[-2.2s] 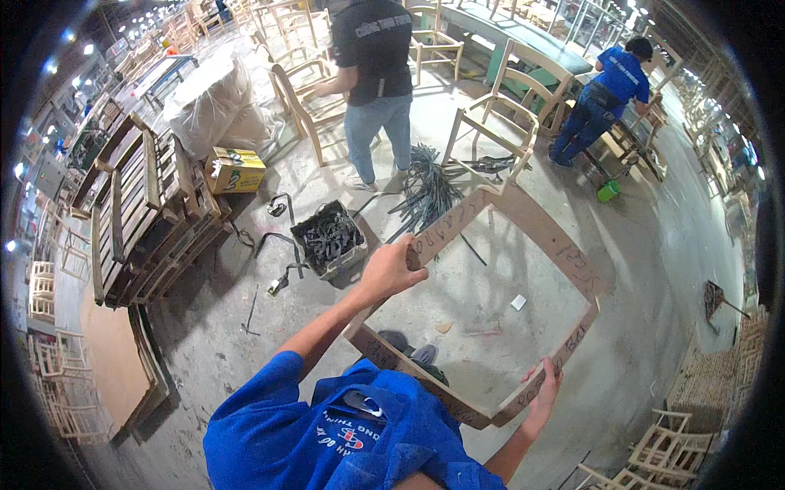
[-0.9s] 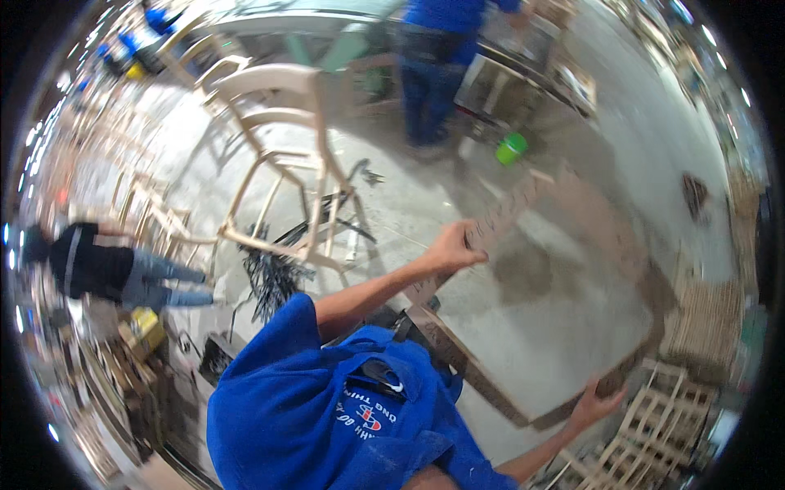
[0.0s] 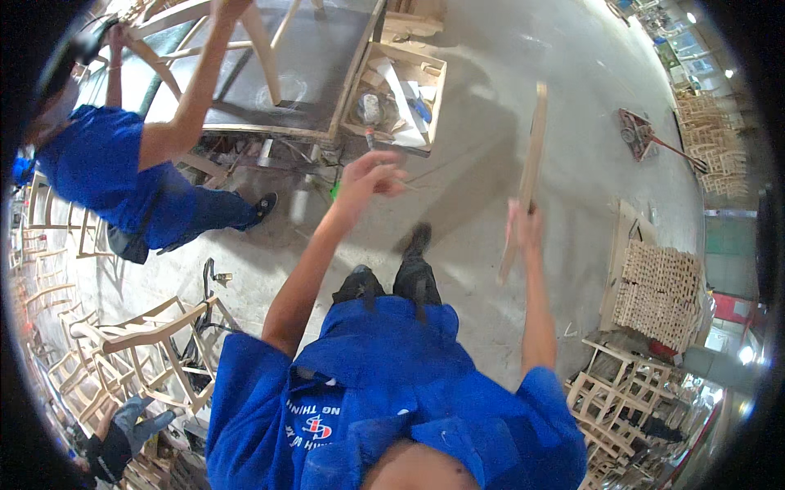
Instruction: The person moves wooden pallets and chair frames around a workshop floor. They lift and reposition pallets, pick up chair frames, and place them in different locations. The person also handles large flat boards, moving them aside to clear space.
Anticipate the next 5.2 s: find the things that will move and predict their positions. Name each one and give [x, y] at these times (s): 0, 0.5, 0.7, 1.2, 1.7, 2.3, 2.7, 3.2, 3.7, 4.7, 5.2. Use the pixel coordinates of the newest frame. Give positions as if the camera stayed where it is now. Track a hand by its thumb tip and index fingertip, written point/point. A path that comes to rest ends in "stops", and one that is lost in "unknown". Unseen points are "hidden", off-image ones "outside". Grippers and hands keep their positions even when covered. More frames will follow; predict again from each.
wooden seat template frame with writing: [526, 181] [436, 91] [421, 98] [429, 92] [422, 81] [422, 81] [422, 81] hidden hidden hidden hidden
wooden ladder-back chair frame: [159, 349] [159, 349] [159, 349] [159, 349] [159, 349] [159, 349] [159, 349] [150, 329] [151, 327] [150, 331] [144, 337]
small white chalk piece: hidden hidden hidden hidden [390, 292] [223, 382] [129, 387] [93, 344] [76, 332] [83, 335] [109, 325]
left hand: [384, 170]/[391, 161] [408, 129]/[405, 126] [412, 106]/[410, 102] [414, 103]/[411, 96] [405, 302]/[383, 295] [254, 427]/[256, 426] [190, 410]/[194, 409] [187, 389]/[195, 386] [181, 396]/[185, 396] [184, 398]/[188, 397] [171, 403]/[172, 407]
right hand: [508, 203]/[512, 214] [443, 81]/[446, 90] [430, 86]/[438, 95] [436, 89]/[441, 82] [393, 288]/[390, 287] [224, 379]/[228, 375] [130, 389]/[129, 384] [93, 346]/[95, 342] [80, 335]/[81, 334] [85, 337]/[87, 338] [111, 331]/[113, 327]

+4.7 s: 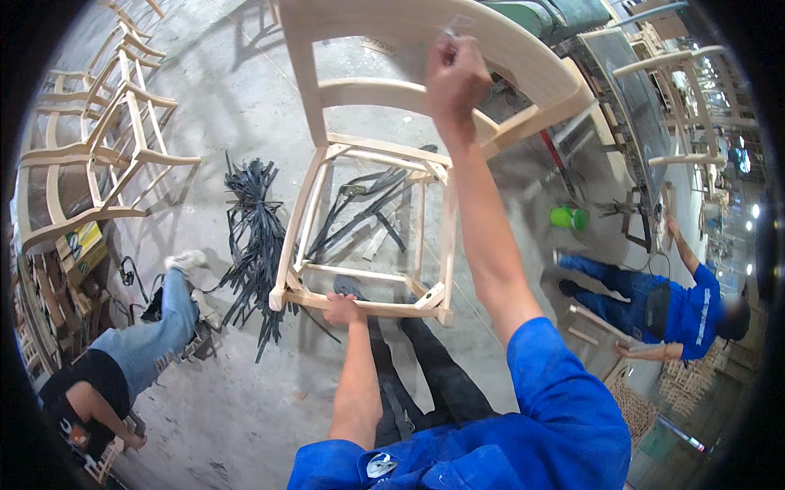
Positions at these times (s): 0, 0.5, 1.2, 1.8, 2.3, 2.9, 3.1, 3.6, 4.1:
wooden ladder-back chair frame: [383, 165] [399, 167] [473, 229] outside outside outside outside outside outside
small white chalk piece: [449, 34] [545, 139] hidden hidden hidden hidden hidden hidden hidden
left hand: [331, 295]/[336, 297] [315, 293]/[304, 299] [332, 168]/[325, 175] [577, 414]/[561, 411] [566, 486]/[563, 482] [544, 489]/[543, 486] [543, 484]/[542, 480] [534, 464]/[533, 460] [516, 472]/[525, 470]
right hand: [438, 42]/[445, 49] [536, 149]/[537, 146] [483, 258]/[467, 259] outside outside outside outside outside outside

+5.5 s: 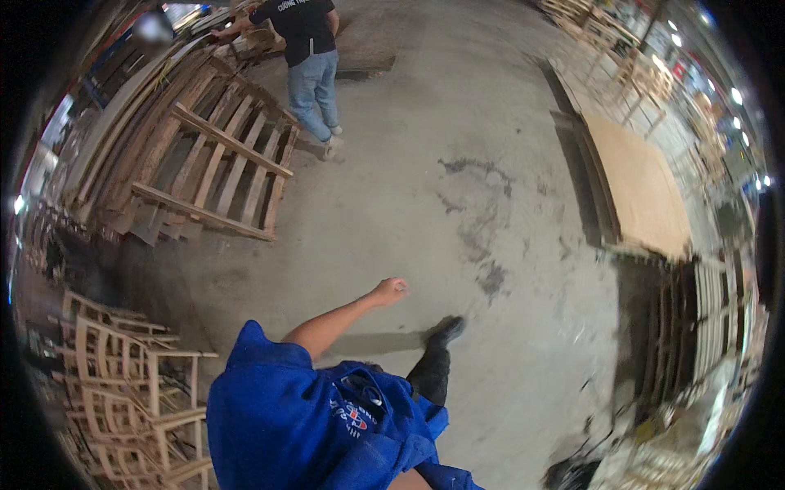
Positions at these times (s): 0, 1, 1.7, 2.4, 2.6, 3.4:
small white chalk piece: hidden hidden [596, 82] [639, 68] stops
left hand: [399, 299]/[396, 294] [521, 80]/[517, 83] [547, 67]/[541, 67] [634, 62]/[634, 56] [634, 67]/[635, 62] [634, 66]/[636, 63]
right hand: [429, 455]/[427, 460] [559, 169]/[560, 174] [596, 81]/[597, 83] [638, 69]/[639, 69] stops

